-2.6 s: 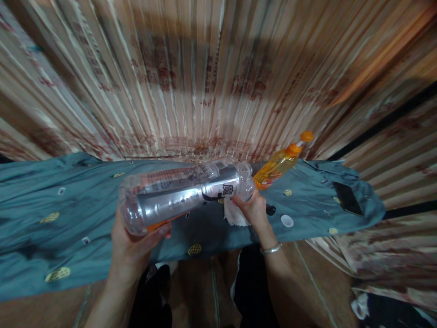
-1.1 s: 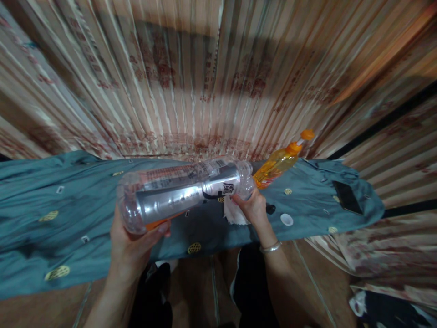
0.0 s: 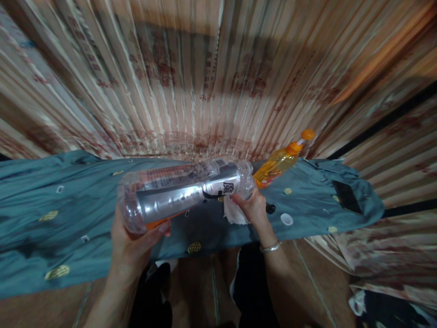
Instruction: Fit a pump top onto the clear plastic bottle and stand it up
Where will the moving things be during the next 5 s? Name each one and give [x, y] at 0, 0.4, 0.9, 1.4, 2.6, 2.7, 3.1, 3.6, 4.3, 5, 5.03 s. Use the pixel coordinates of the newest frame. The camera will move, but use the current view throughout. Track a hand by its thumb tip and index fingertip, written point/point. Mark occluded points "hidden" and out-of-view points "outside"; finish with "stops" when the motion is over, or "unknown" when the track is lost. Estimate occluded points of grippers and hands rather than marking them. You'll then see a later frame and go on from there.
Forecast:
clear plastic bottle with silver label: [185, 192] [185, 191] [185, 192] [185, 192] [187, 192] [187, 192] [188, 192] [189, 190] [191, 188] [186, 183] [186, 183]
left hand: [169, 224]/[144, 190] [167, 224]/[144, 189] [169, 224]/[144, 191] [169, 223]/[144, 190] [167, 223]/[145, 189] [168, 223]/[145, 189] [170, 221]/[145, 189] [171, 220]/[147, 189] [174, 214]/[154, 178] [169, 204]/[158, 173] [169, 204]/[158, 174]

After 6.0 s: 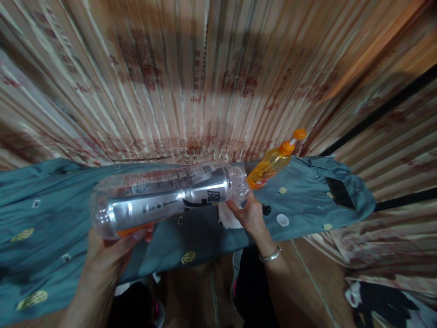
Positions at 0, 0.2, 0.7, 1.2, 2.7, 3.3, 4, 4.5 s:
left hand: [150, 226]/[129, 186] [149, 227]/[131, 186] [147, 228]/[134, 192] [146, 229]/[131, 193] [149, 229]/[131, 188] [151, 229]/[131, 187] [149, 229]/[134, 190] [150, 229]/[136, 192]

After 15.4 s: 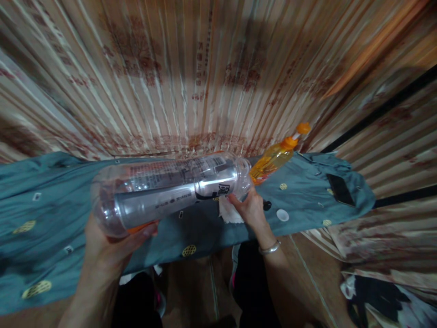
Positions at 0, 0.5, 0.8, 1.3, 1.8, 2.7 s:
left hand: [158, 224]/[131, 184] [158, 224]/[140, 189] [158, 225]/[135, 184] stops

